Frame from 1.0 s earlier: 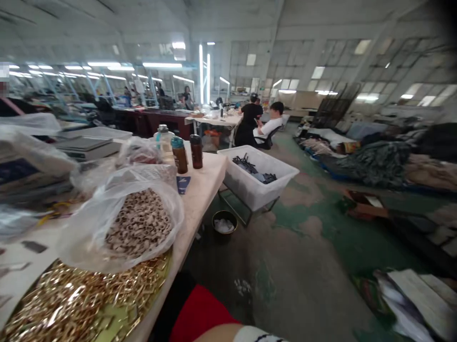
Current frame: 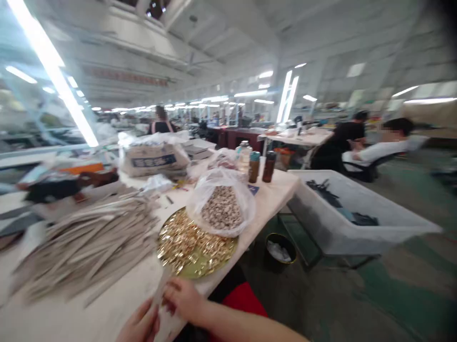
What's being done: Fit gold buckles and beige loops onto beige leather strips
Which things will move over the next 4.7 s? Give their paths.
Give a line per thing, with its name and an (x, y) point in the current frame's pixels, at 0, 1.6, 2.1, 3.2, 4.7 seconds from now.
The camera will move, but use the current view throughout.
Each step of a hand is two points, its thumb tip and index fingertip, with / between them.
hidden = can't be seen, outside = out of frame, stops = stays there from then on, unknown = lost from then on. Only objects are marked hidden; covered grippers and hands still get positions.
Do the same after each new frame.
beige leather strip: (160, 293) outside outside outside (157, 306)
left hand: (166, 296)/(169, 291) (156, 307)/(164, 294) (164, 312)/(167, 309) (167, 319)/(170, 316) (156, 312)/(155, 327)
right hand: (160, 288)/(156, 295) (221, 229)/(224, 229) (217, 230)/(219, 225) (217, 228)/(217, 229) (167, 285)/(170, 287)

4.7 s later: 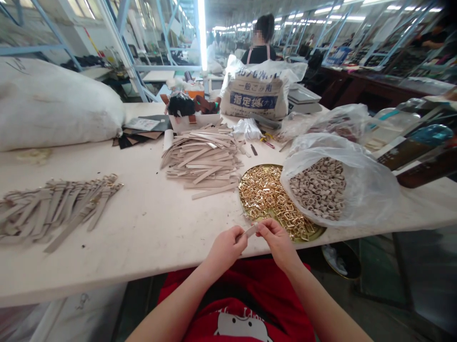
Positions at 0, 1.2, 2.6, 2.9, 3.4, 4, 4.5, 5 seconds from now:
beige leather strip: (247, 234) (244, 233) (248, 238) (250, 237) (242, 245) (247, 242) (249, 243) (253, 238)
gold buckle: hidden hidden (257, 226) (250, 236) (248, 244) (246, 243) (247, 243) (249, 239)
left hand: (245, 237)/(243, 245) (244, 234)/(243, 241) (246, 240)/(244, 252) (251, 241)/(251, 242) (253, 241)/(248, 249) (249, 246)/(248, 252) (248, 247)/(246, 254) (254, 243)/(248, 252)
right hand: (259, 225)/(258, 227) (272, 216)/(271, 220) (261, 228)/(260, 223) (253, 235)/(252, 234) (252, 235)/(251, 242) (248, 241)/(248, 244) (249, 241)/(251, 245) (253, 239)/(257, 240)

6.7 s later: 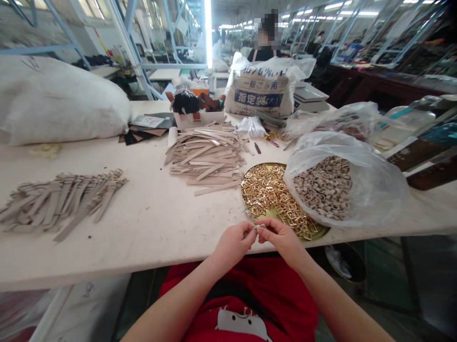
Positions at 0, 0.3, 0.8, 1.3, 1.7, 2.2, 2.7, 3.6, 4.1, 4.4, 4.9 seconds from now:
beige leather strip: (253, 231) (248, 231) (254, 251) (255, 245) (257, 248) (260, 260) (250, 254) (246, 258) (242, 258) (242, 256) (220, 224)
gold buckle: hidden (244, 231) (250, 243) (268, 235) (267, 240) (267, 252) (263, 248) (261, 254) (257, 255) (260, 256) (233, 219)
left hand: (256, 233)/(257, 241) (247, 236)/(250, 227) (252, 245)/(247, 243) (254, 249)/(251, 247) (251, 251)/(253, 247) (254, 262)/(260, 261) (253, 253)/(253, 253) (251, 259)/(249, 268) (247, 255)/(245, 266) (248, 256)/(248, 267) (228, 221)/(224, 225)
right hand: (258, 229)/(256, 226) (257, 231)/(254, 234) (257, 241)/(251, 244) (260, 234)/(265, 241) (258, 241)/(258, 238) (258, 256)/(257, 257) (256, 246)/(256, 247) (254, 251)/(251, 250) (250, 249)/(247, 246) (252, 250)/(247, 247) (242, 229)/(242, 217)

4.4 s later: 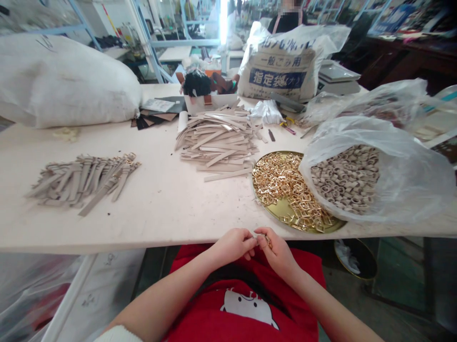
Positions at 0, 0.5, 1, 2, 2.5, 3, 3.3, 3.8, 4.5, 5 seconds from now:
beige leather strip: (255, 238) (231, 206) (219, 206) stops
beige leather strip: (226, 175) (226, 175) (229, 176) (260, 237) (252, 222) (265, 265) (264, 248) (251, 241) (235, 215) (231, 230)
gold buckle: (268, 241) (242, 204) (238, 198) stops
small beige loop: hidden hidden hidden hidden hidden hidden (302, 206) (276, 241) hidden hidden
left hand: (256, 241)/(256, 252) (237, 206)/(232, 210) (222, 182)/(222, 183) (265, 243)/(266, 225) (262, 232)/(267, 228) (262, 237)/(271, 231) (263, 235)/(264, 232) (259, 236)/(264, 227) (238, 211)/(237, 207) (236, 219)/(235, 212)
right hand: (260, 236)/(255, 233) (251, 215)/(251, 204) (256, 215)/(252, 210) (323, 193)/(326, 190) (326, 192)/(329, 192) (344, 184)/(336, 179) (305, 209)/(303, 201) (277, 214)/(273, 218) (285, 233)/(280, 232) (347, 193)/(343, 189)

